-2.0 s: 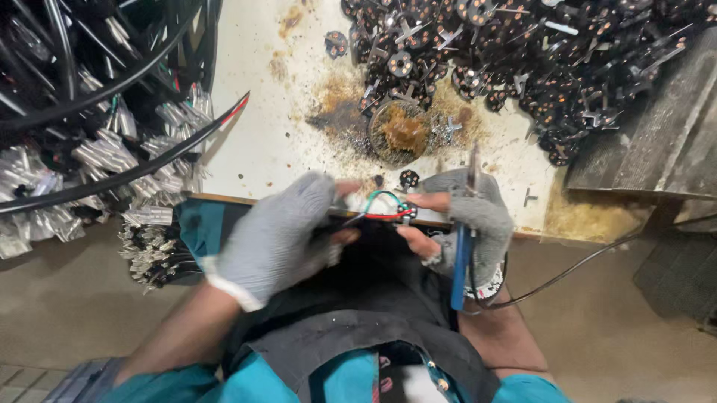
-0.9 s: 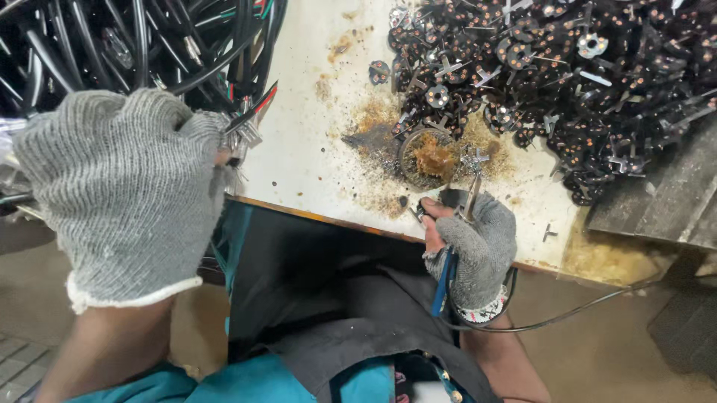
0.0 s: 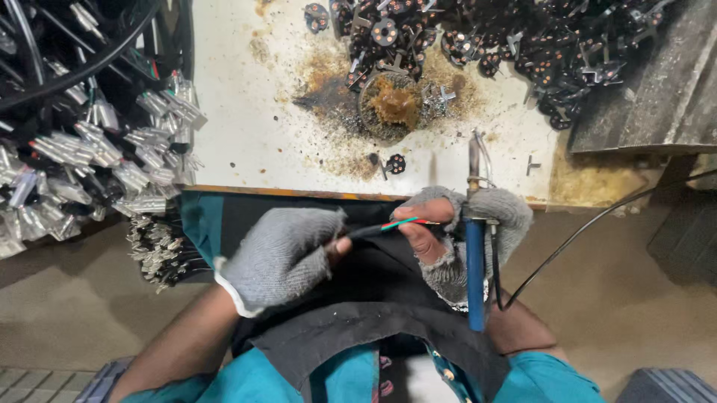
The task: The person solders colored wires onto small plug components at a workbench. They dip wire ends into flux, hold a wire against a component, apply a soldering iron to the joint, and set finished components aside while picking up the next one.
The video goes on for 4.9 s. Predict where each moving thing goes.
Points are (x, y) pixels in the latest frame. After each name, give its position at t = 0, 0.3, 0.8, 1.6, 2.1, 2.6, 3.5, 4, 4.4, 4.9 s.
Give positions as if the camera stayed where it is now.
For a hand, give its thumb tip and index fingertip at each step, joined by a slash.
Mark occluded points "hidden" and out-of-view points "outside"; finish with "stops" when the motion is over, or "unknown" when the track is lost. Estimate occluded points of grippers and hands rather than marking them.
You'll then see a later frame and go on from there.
blue-handled soldering iron: (475, 233) (458, 226) (456, 236) (468, 229) (468, 199) (465, 207) (452, 166) (434, 171) (431, 174) (427, 185)
black cable with colored wires: (361, 233) (367, 223) (364, 201) (348, 213) (350, 191) (359, 200) (331, 86) (329, 94) (327, 96) (324, 138)
left hand: (348, 244)/(339, 241) (367, 236)/(362, 222) (352, 223)/(363, 206) (371, 231)/(364, 191) (359, 202)/(361, 194) (377, 210)/(371, 201) (358, 101)/(340, 93) (359, 109)/(343, 101) (358, 108)/(345, 104) (352, 145)/(345, 139)
right hand: (405, 223)/(405, 216) (386, 219)/(395, 208) (392, 218)/(400, 217) (398, 224)/(404, 220) (405, 202)/(412, 189) (399, 205)/(408, 201) (408, 145)/(414, 136) (402, 164)/(397, 145) (389, 163)/(409, 164) (380, 179)/(402, 167)

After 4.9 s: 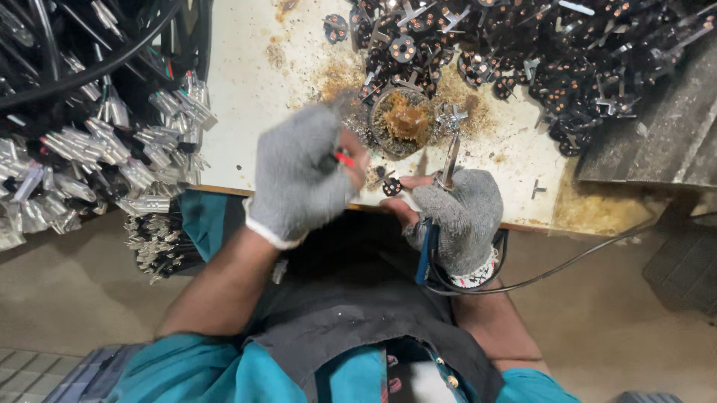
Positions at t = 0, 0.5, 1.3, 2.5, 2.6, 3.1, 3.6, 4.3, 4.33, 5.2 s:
blue-handled soldering iron: (435, 209) (453, 246) (428, 247) (427, 251) (425, 250) (431, 245) (432, 250) (455, 218) (457, 213) (448, 203)
black cable with colored wires: (336, 158) (383, 194) (384, 183) (383, 187) stops
left hand: (362, 164)/(356, 158) (383, 202)/(380, 187) (388, 195)/(374, 174) (380, 198)/(370, 179) (383, 200)/(370, 180) (378, 197)/(367, 180) (381, 204)/(366, 183) (377, 202)/(367, 183) (377, 202)/(367, 183) (383, 202)/(371, 182)
right hand: (388, 199)/(411, 189) (421, 261)/(432, 217) (407, 221)/(416, 244) (406, 236)/(423, 254) (403, 237)/(421, 254) (411, 237)/(414, 223) (408, 241)/(414, 224) (423, 206)/(450, 183) (420, 206)/(450, 182) (392, 194)/(402, 188)

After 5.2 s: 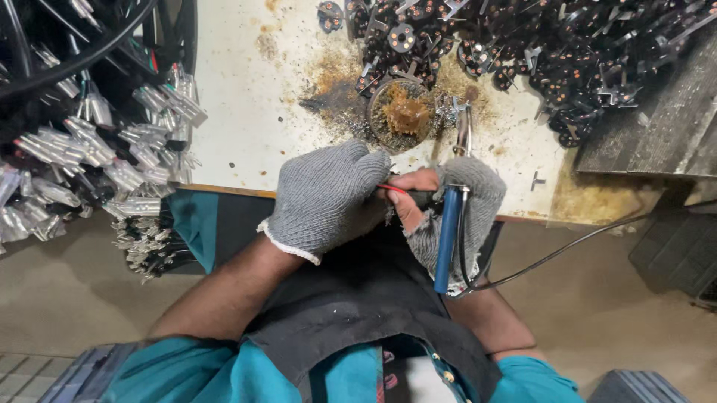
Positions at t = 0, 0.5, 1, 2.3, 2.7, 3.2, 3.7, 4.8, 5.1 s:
blue-handled soldering iron: (454, 199) (464, 205) (469, 213) (503, 209) (481, 190) (479, 188) (478, 195) (466, 231) (431, 225)
black cable with colored wires: (384, 188) (388, 200) (388, 200) (331, 151) (340, 105) (345, 104) (342, 106) (377, 247) (375, 220)
round black plug component: (394, 179) (393, 191) (397, 173) (340, 89) (352, 61) (356, 61) (353, 59) (412, 208) (393, 200)
left hand: (386, 199)/(374, 179) (382, 205)/(377, 195) (381, 205)/(375, 194) (363, 155)/(345, 153) (374, 119)/(353, 109) (379, 116)/(358, 106) (382, 114)/(361, 106) (392, 275)/(380, 260) (376, 244)/(368, 228)
right hand: (395, 191)/(405, 184) (401, 205)/(420, 187) (409, 210)/(433, 196) (424, 192)/(459, 184) (427, 164)/(436, 164) (426, 164)/(434, 161) (425, 168)/(432, 167) (411, 222)/(416, 203) (401, 207)/(397, 200)

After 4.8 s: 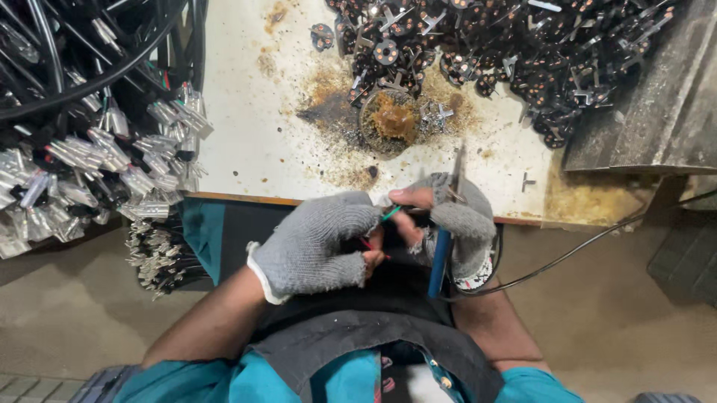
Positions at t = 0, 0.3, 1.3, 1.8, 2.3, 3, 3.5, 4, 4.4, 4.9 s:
blue-handled soldering iron: (447, 221) (415, 217) (419, 204) (425, 247) (417, 241) (418, 249) (424, 250) (411, 248) (411, 249) (429, 230)
black cable with colored wires: (364, 237) (362, 212) (366, 185) (364, 179) (362, 170) (364, 184) (363, 186) (360, 181) stops
round black plug component: (401, 206) (381, 198) (375, 179) (374, 175) (371, 166) (373, 178) (372, 181) (368, 176) stops
left hand: (377, 262)/(366, 248) (362, 234)/(354, 218) (362, 196)/(357, 186) (363, 189)/(357, 176) (366, 180)/(361, 165) (364, 197)/(356, 184) (362, 198)/(358, 182) (364, 185)/(360, 167) (360, 188)/(353, 173) (358, 192)/(353, 173)
right hand: (397, 215)/(400, 196) (387, 202)/(382, 194) (384, 190)/(387, 175) (399, 225)/(412, 219) (393, 232)/(396, 231) (394, 239)/(392, 226) (406, 236)/(404, 225) (391, 235)/(395, 235) (389, 240)/(405, 253) (400, 216)/(414, 211)

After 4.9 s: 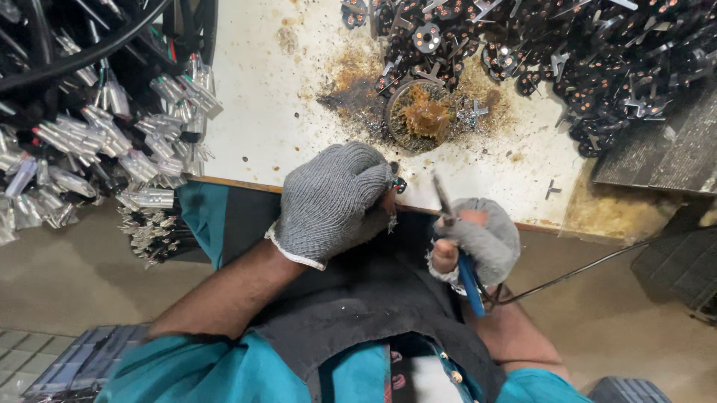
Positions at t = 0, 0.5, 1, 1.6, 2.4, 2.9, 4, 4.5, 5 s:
blue-handled soldering iron: (459, 246) (475, 223) (461, 233) (454, 222) (460, 242) (521, 285) (520, 219) (535, 235) (514, 207)
black cable with colored wires: (389, 190) (390, 194) (389, 191) (394, 191) (345, 233) hidden hidden hidden hidden
round black plug component: (399, 185) (399, 190) (397, 186) (401, 186) (411, 203) hidden hidden hidden hidden
round tin of brown flux: (420, 115) (420, 115) (420, 115) (420, 115) (420, 115) (420, 115) (421, 121) (391, 143) (405, 137)
left hand: (387, 200)/(384, 180) (388, 205)/(379, 190) (386, 203)/(379, 185) (388, 204)/(382, 188) (329, 249)/(318, 228) unknown
right hand: (430, 228)/(443, 222) (422, 206)/(419, 195) (421, 207)/(430, 188) (419, 205)/(412, 189) (433, 220)/(426, 206) (472, 255)/(475, 241) (490, 182)/(542, 179) (483, 201)/(528, 201) (469, 182)/(495, 178)

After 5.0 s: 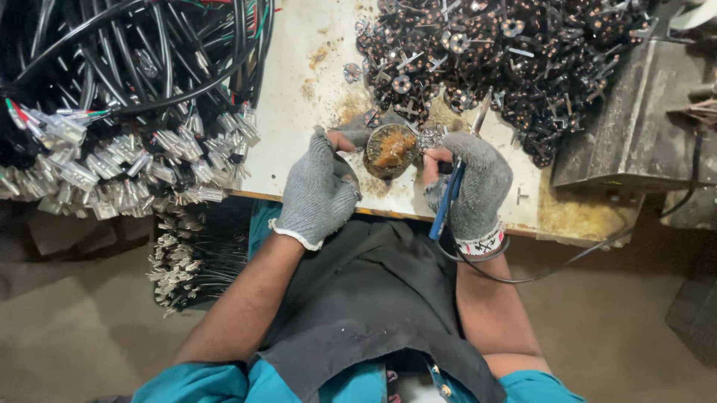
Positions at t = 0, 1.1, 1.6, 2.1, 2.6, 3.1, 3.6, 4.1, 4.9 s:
blue-handled soldering iron: (459, 168) (458, 178) (454, 160) (463, 149) (478, 197) (447, 212) (449, 187) (446, 187) (496, 225)
black cable with colored wires: (185, 96) (185, 96) (185, 96) (185, 96) (185, 96) (185, 96) (185, 96) (240, 69) (385, 230)
round black plug component: hidden hidden hidden hidden hidden (390, 193) (389, 183) (403, 176) (414, 174)
round tin of brown flux: (392, 150) (393, 149) (395, 144) (399, 135) stops
left hand: (348, 179)/(344, 148) (345, 173)/(339, 157) (341, 160)/(339, 143) (357, 160)/(354, 148) (387, 193)/(373, 179) (398, 210)/(381, 193) (377, 208)/(381, 192) (238, 98)/(227, 92) (368, 236)/(361, 253)
right hand: (428, 156)/(442, 147) (428, 161)/(450, 152) (429, 143)/(434, 136) (431, 130)/(447, 121) (427, 171)/(438, 173) (405, 195)/(406, 192) (400, 181)/(434, 172) (410, 177)/(418, 171) (433, 221)/(436, 210)

